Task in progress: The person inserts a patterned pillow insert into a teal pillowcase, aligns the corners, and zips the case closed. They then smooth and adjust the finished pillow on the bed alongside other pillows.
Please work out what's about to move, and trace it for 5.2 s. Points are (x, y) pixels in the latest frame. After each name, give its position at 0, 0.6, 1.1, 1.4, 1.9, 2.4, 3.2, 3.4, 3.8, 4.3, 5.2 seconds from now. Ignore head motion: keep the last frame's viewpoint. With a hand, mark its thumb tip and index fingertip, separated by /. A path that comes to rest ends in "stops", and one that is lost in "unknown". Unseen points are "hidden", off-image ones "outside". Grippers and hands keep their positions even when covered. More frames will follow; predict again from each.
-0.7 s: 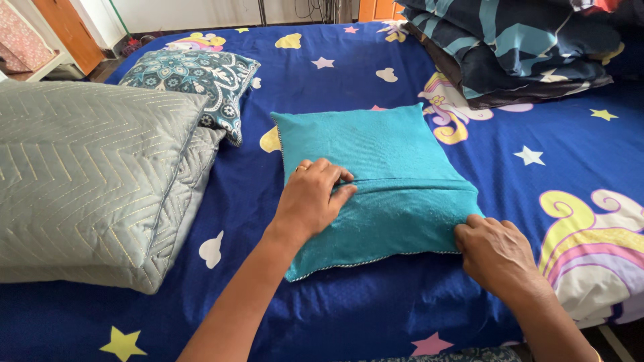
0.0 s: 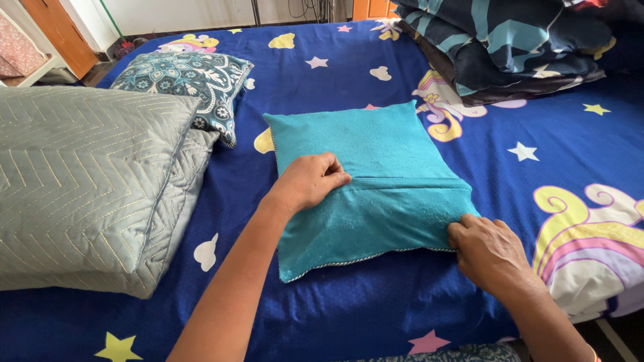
square cushion with teal back and patterned front: (366, 186) (363, 189) (359, 189) (362, 192) (361, 191) (355, 191) (364, 180) (366, 181) (361, 181) (355, 174) (353, 181)
left hand: (349, 180)/(338, 180) (359, 166)/(353, 142) (356, 179)/(345, 161) (355, 180)/(336, 149) (354, 176)/(330, 149) (352, 174)/(335, 145) (373, 206)/(361, 169) (372, 202)/(347, 171) (345, 207)/(322, 182) (296, 161)/(297, 156) (320, 175)/(302, 135)
right hand: (462, 246)/(453, 241) (368, 173)/(363, 143) (343, 130)/(345, 126) (342, 147)/(342, 147) (293, 140)/(315, 153) (354, 126)/(362, 127) (375, 191)/(386, 155) (372, 180)/(387, 154) (413, 184)/(414, 173) (417, 148)/(411, 157) (416, 175)/(406, 137)

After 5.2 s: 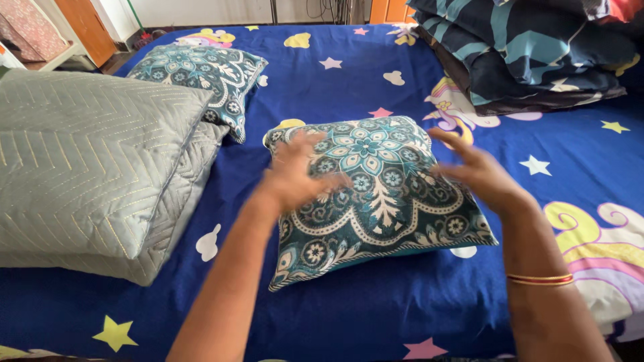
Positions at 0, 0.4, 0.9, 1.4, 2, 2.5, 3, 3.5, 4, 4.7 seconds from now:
square cushion with teal back and patterned front: (370, 189) (367, 173) (370, 187) (367, 189) (367, 190) (370, 183) (369, 200) (372, 192) (359, 160) (364, 172)
left hand: (337, 180)/(320, 138) (349, 178)/(354, 141) (371, 174)/(350, 168) (363, 159)/(356, 135) (371, 181)/(365, 154) (362, 145)/(343, 132) (369, 200)/(344, 176) (372, 267)/(356, 217) (350, 184)/(335, 117) (350, 220)/(338, 199)
right hand: (436, 187)/(428, 147) (385, 188)/(398, 142) (402, 186)/(413, 174) (371, 160)/(375, 137) (379, 181)/(377, 156) (369, 143)/(376, 134) (387, 198)/(399, 174) (387, 261)/(402, 218) (368, 180)/(373, 117) (379, 229)/(390, 194)

